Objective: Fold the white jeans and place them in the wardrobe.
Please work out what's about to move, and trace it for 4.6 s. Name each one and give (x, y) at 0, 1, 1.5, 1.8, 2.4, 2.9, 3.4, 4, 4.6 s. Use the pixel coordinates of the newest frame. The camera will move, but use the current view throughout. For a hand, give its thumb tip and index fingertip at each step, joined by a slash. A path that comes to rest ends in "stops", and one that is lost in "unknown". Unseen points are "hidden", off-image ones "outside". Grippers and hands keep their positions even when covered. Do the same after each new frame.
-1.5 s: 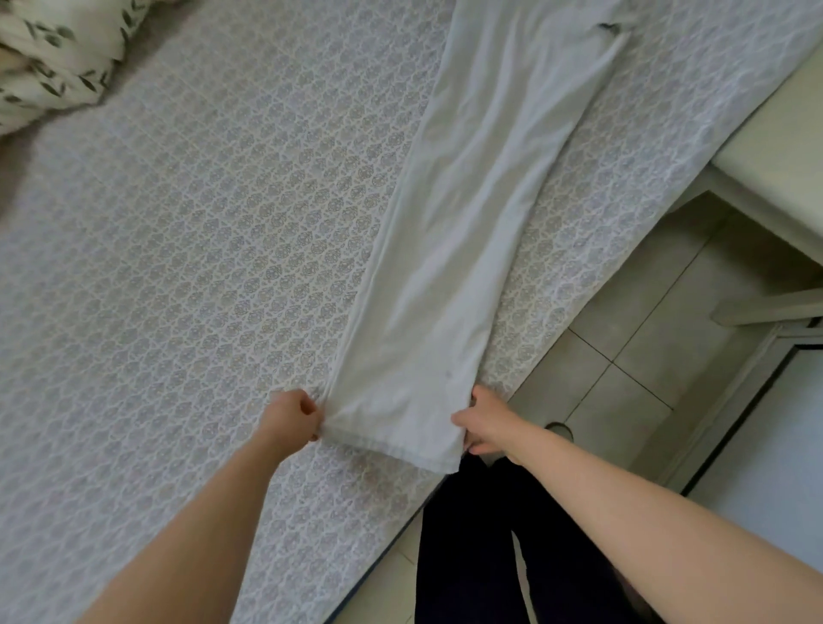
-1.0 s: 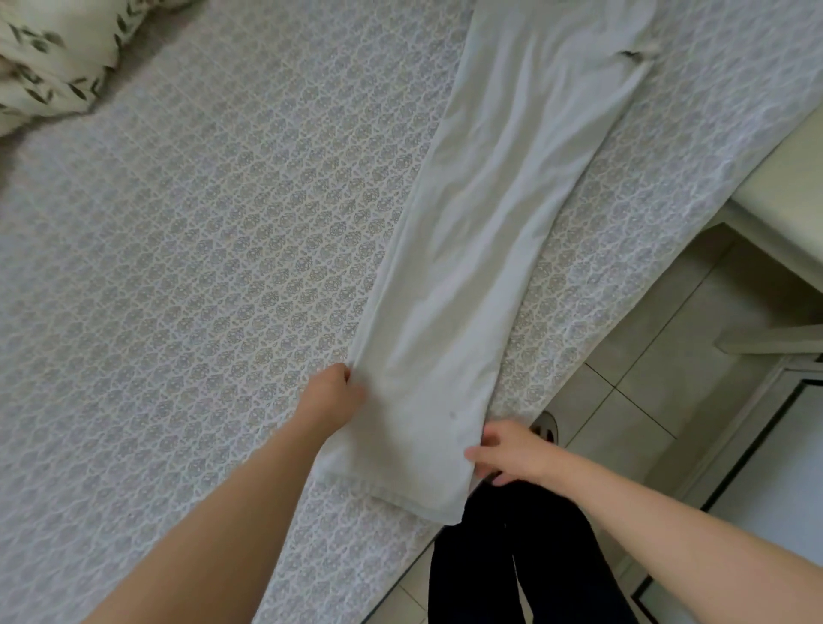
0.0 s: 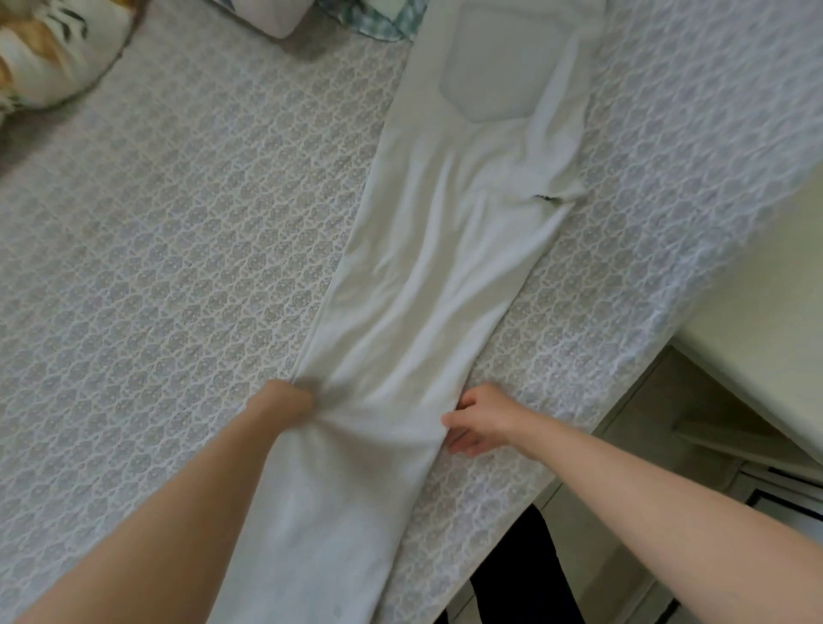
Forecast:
white jeans: (431, 289) (449, 247) (456, 222) (455, 196) (462, 193) (466, 198) (454, 228) (433, 236) (428, 250)
left hand: (301, 403)/(285, 402) (394, 176)/(388, 191) (402, 132)/(396, 154) (422, 79)/(416, 105) (426, 42)/(418, 52) (528, 186)/(525, 145) (555, 261)/(538, 226) (520, 244)/(517, 242) (477, 301)/(477, 300)
right hand: (443, 420)/(442, 423) (565, 173)/(547, 183) (582, 194)/(573, 202) (585, 121)/(588, 149) (584, 72)/(582, 81) (562, 172)/(562, 181) (572, 188)/(576, 198) (527, 175)/(520, 182) (514, 235)/(506, 206)

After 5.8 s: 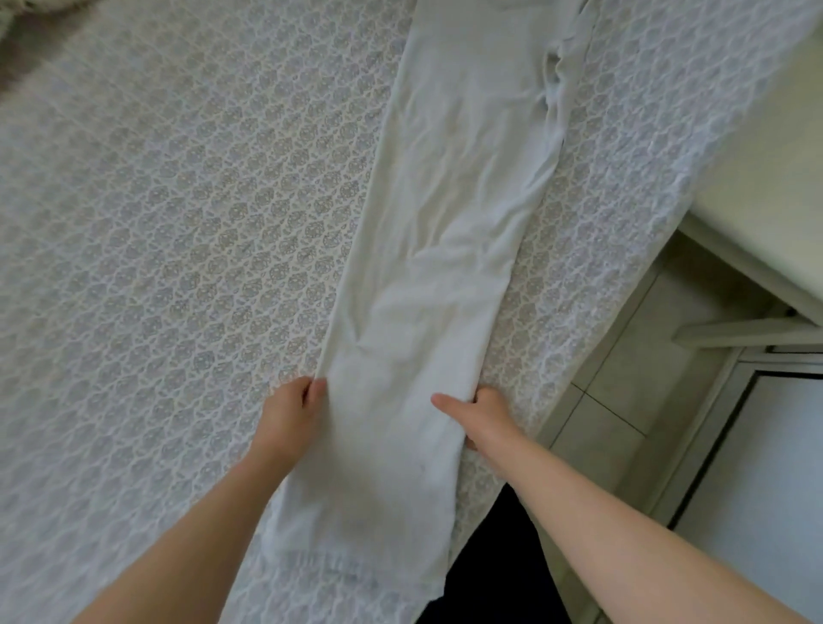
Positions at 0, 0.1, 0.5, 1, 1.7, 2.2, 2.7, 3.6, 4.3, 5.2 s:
white jeans: (444, 219) (440, 228) (433, 252) (428, 296) (427, 313) (430, 295) (427, 299) (433, 265) (447, 223) (462, 212)
left hand: (321, 379)/(319, 410) (333, 412)/(319, 431) (302, 445)/(310, 468) (267, 513)/(284, 522) (282, 528)/(279, 543) (275, 508)/(311, 461) (277, 461)/(343, 455) (310, 429)/(337, 412) (313, 373)/(319, 382) (304, 371)/(378, 328)
right hand: (427, 401)/(439, 402) (422, 431)/(431, 425) (417, 459)/(424, 459) (410, 530)/(421, 540) (438, 555)/(441, 555) (452, 536)/(431, 468) (451, 491)/(422, 468) (457, 453)/(436, 445) (480, 402)/(490, 382) (500, 376)/(460, 345)

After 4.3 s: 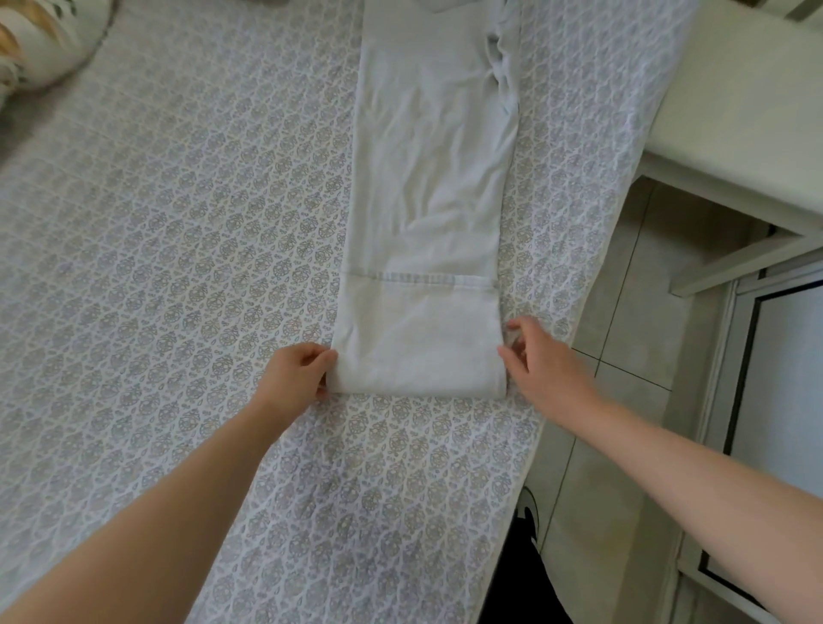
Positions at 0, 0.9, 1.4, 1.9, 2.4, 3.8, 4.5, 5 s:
white jeans: (431, 180) (442, 176) (435, 161) (439, 73) (440, 68) (439, 76) (442, 75) (446, 52)
left hand: (331, 351)/(339, 361) (322, 357)/(386, 296) (331, 337)/(379, 294) (347, 140)/(371, 186) (365, 180)/(370, 212) (416, 182)/(412, 157) (340, 214)/(400, 162) (384, 154)/(396, 137)
right hand: (499, 346)/(504, 328) (512, 325)/(468, 302) (507, 320)/(468, 309) (505, 173)/(491, 201) (496, 190)/(494, 202) (484, 189)/(485, 150) (504, 217)/(455, 187) (505, 168)/(472, 140)

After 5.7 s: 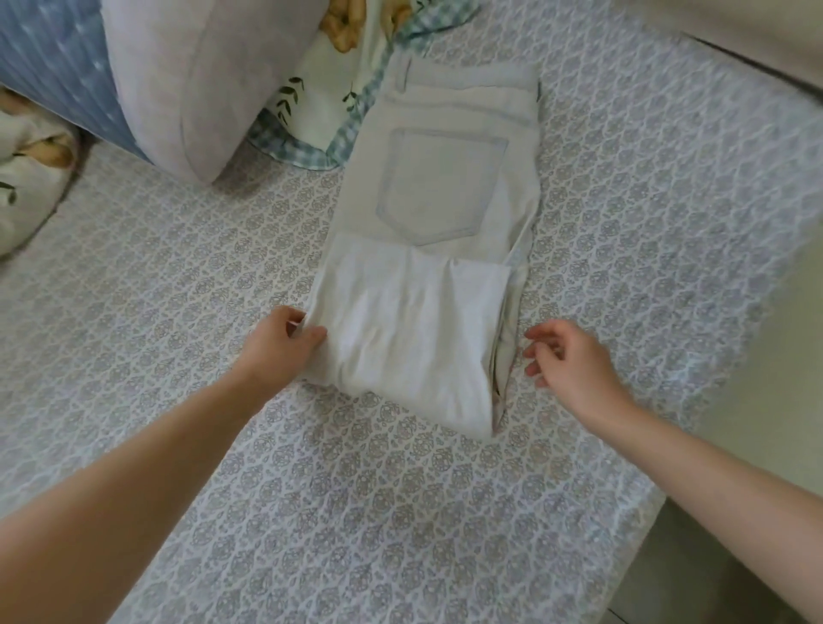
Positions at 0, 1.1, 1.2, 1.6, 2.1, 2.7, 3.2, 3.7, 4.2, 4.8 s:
white jeans: (431, 244) (437, 241) (432, 244) (428, 245) (430, 241) (422, 248) (425, 245) (427, 261) (457, 428) (456, 369)
left hand: (320, 325)/(310, 315) (481, 337)/(477, 298) (474, 354)/(467, 317) (492, 300)/(491, 257) (473, 292)/(449, 240) (308, 312)/(369, 262) (316, 321)/(367, 283) (318, 342)/(369, 305) (354, 537)/(396, 500) (370, 397)/(371, 411)
right hand: (538, 344)/(525, 334) (477, 312)/(491, 304) (463, 301)/(482, 298) (456, 244)/(458, 252) (497, 287)/(473, 270) (521, 333)/(459, 281) (499, 304)/(452, 285) (505, 310)/(466, 310) (570, 501)/(509, 480) (557, 368)/(544, 386)

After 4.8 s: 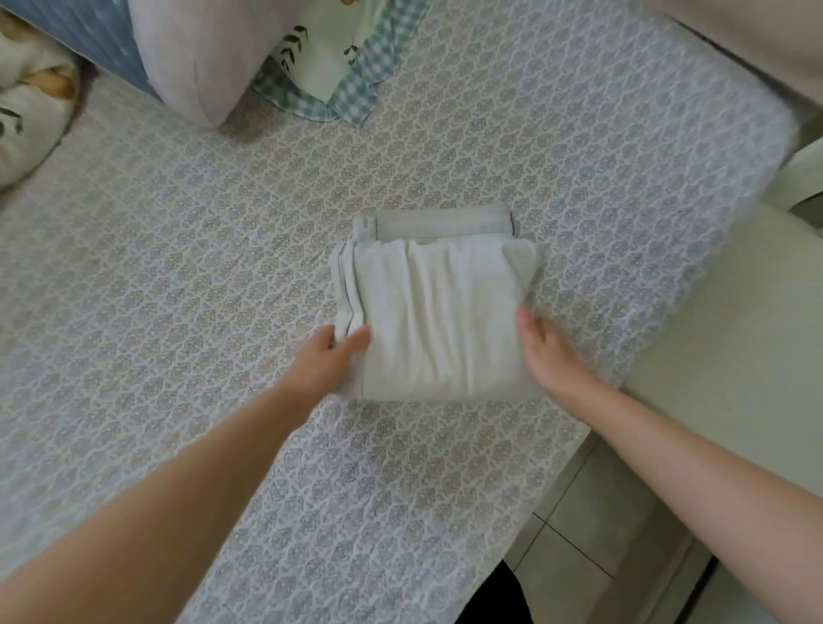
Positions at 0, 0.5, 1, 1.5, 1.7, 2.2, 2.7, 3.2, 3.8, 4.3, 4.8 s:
white jeans: (437, 306) (441, 270) (440, 275) (442, 283) (443, 284) (444, 287) (441, 286) (439, 284) (445, 285) (448, 292) (451, 290)
left hand: (364, 324)/(363, 339) (331, 265)/(352, 290) (354, 265)/(364, 290) (351, 210)/(335, 226) (347, 198)/(346, 218) (352, 221)/(339, 226) (376, 365)/(352, 360) (369, 369)/(366, 370) (348, 376)/(346, 378) (361, 280)/(346, 284) (383, 265)/(356, 231)
right hand: (520, 306)/(510, 325) (551, 249)/(529, 275) (520, 249)/(516, 259) (516, 188)/(525, 211) (522, 174)/(524, 192) (530, 202)/(525, 224) (538, 354)/(533, 356) (536, 361)/(528, 355) (550, 359)/(556, 337) (517, 230)/(529, 237) (519, 237)/(551, 198)

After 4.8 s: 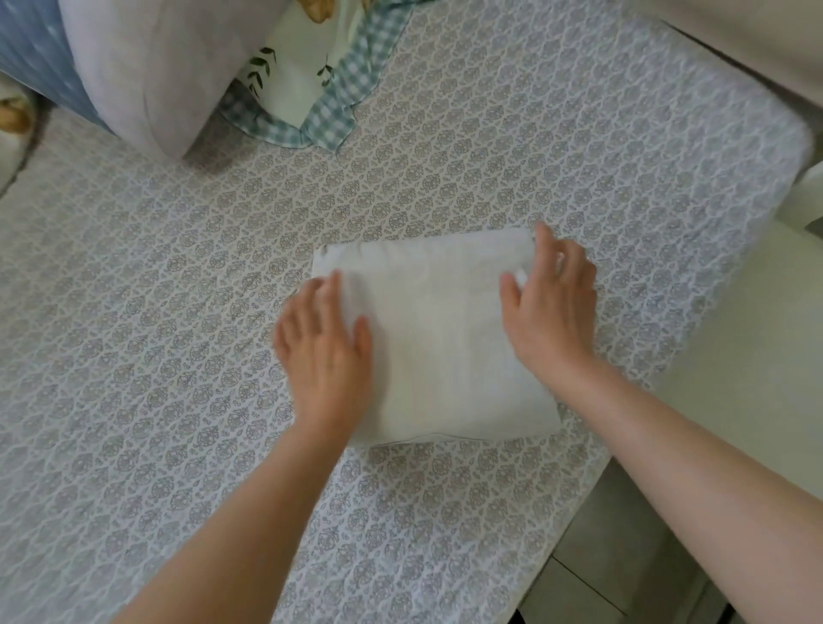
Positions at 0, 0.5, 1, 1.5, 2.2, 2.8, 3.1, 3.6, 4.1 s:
white jeans: (435, 337) (433, 338) (429, 341) (449, 379) outside hidden hidden hidden hidden
left hand: (357, 312)/(327, 275) (373, 322)/(338, 281) (341, 327)/(329, 343) (366, 365)/(352, 371) (423, 593)/(374, 524) unknown
right hand: (509, 275)/(543, 231) (515, 322)/(537, 307) (518, 314)/(513, 326) (549, 345)/(536, 351) outside/(738, 607) unknown

